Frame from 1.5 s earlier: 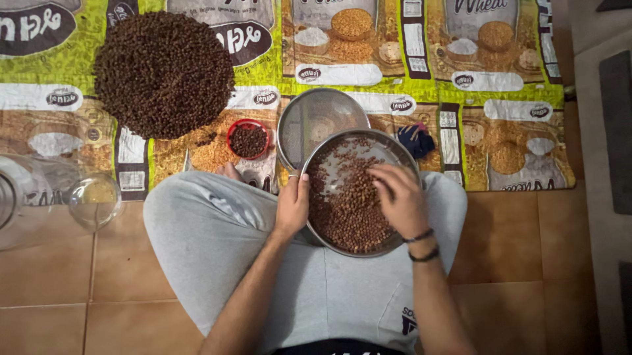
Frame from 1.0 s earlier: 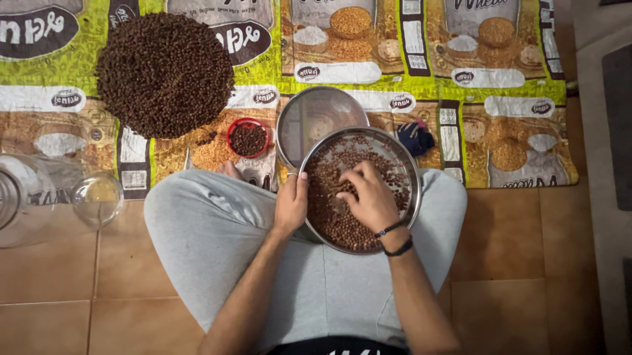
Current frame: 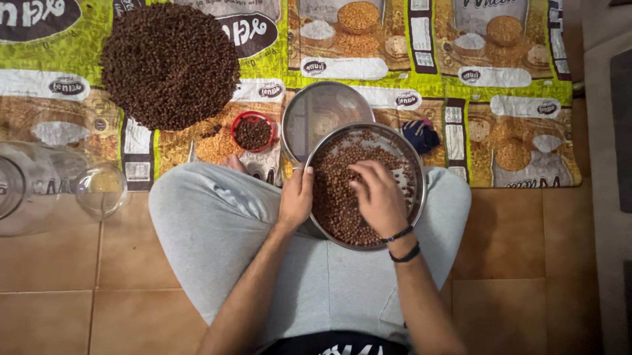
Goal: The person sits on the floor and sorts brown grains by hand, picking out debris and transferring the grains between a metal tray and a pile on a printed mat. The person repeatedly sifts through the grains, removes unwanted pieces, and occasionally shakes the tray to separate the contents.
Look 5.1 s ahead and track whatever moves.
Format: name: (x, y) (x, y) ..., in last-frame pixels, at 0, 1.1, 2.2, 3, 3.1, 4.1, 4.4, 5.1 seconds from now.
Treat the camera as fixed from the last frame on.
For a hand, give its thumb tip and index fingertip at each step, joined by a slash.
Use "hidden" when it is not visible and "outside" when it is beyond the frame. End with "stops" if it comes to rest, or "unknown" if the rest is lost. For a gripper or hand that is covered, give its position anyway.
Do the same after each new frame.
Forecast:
left hand: (308, 168)/(308, 173) (308, 168)/(306, 180) (292, 166)/(298, 155) (307, 170)/(306, 182) (307, 171)/(308, 181) (309, 171)/(309, 178) (308, 172)/(309, 177) (309, 172)/(307, 183)
right hand: (348, 183)/(350, 166) (347, 218)/(342, 211) (429, 173)/(426, 161) (426, 177)/(434, 168) (408, 173)/(414, 166) (375, 168)/(378, 166) (399, 165)/(398, 163) (408, 191)/(409, 187)

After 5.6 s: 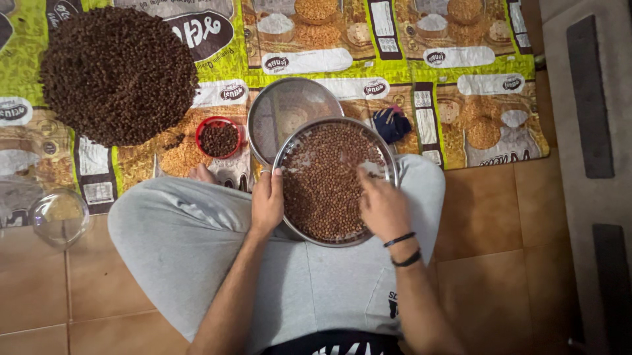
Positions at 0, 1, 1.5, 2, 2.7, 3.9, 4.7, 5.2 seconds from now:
right hand: (365, 195)/(360, 168) (336, 220)/(324, 208) (361, 213)/(350, 206) (348, 223)/(336, 191) (305, 231)/(290, 211) (336, 200)/(334, 195) (328, 204)/(327, 196) (353, 190)/(353, 188)

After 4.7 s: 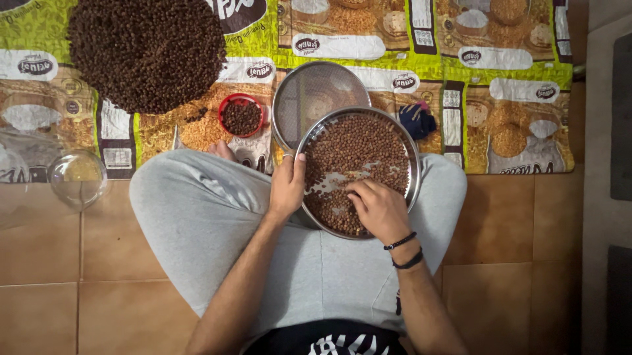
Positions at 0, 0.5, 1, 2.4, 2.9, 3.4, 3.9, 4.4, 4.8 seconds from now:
right hand: (350, 195)/(349, 188) (378, 185)/(379, 183) (351, 197)/(351, 190) (379, 177)/(380, 179) (359, 179)/(359, 174) (365, 176)/(365, 170) (357, 175)/(361, 172) (373, 174)/(369, 175) (353, 174)/(353, 166)

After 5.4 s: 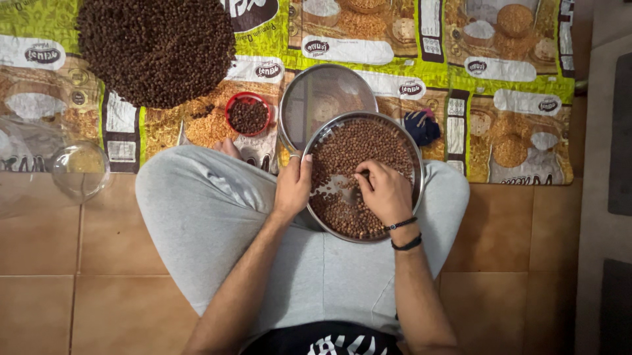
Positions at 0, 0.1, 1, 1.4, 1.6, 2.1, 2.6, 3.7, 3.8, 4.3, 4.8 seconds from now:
right hand: (357, 175)/(360, 170) (359, 177)/(363, 174) (356, 176)/(358, 171) (377, 171)/(377, 169) (377, 172)/(374, 170) (354, 178)/(358, 173) (394, 177)/(391, 179) (266, 111)/(259, 107) (262, 103)/(254, 98) (285, 100)/(276, 87) (419, 167)/(429, 153)

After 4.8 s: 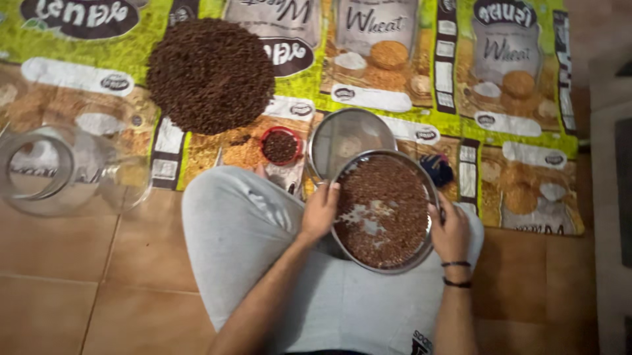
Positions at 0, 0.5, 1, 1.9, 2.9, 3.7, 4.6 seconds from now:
left hand: (334, 186)/(330, 185) (321, 189)/(325, 182) (326, 187)/(327, 180) (330, 185)/(329, 190) (332, 187)/(328, 199) (333, 185)/(329, 194) (332, 183)/(332, 184)
right hand: (433, 206)/(441, 195) (442, 197)/(434, 186) (449, 199)/(441, 189) (432, 203)/(452, 187) (368, 223)/(366, 213) (397, 223)/(396, 212) (378, 199)/(380, 187)

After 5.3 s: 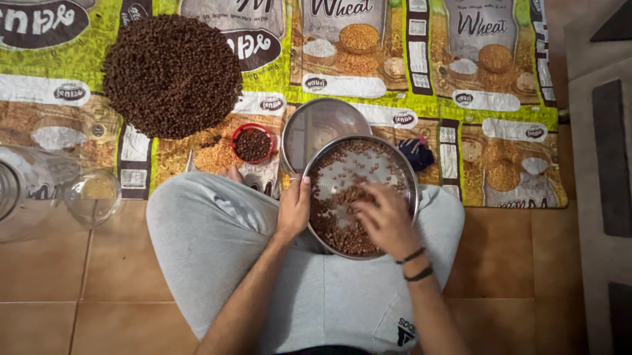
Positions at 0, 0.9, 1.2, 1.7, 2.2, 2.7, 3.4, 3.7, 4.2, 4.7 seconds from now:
round steel tray: (360, 196) (359, 193) (358, 191) (362, 188) (369, 187) (448, 154) (514, 104) (520, 92) (539, 72) (557, 47)
left hand: (305, 179)/(306, 186) (304, 177)/(302, 190) (296, 174)/(300, 179) (300, 179)/(299, 172) (302, 178)/(303, 166) (383, 132)/(391, 130) (470, 92)/(464, 71) (450, 102)/(449, 76) (448, 107)/(450, 79) (468, 92)/(463, 66)
right hand: (357, 214)/(357, 205) (417, 203)/(422, 187) (414, 196)/(419, 190) (422, 182)/(422, 174) (435, 185)/(428, 165) (505, 177)/(507, 160) (534, 138)/(555, 130) (544, 121)/(569, 110) (564, 99)/(594, 79) (572, 78)/(606, 48)

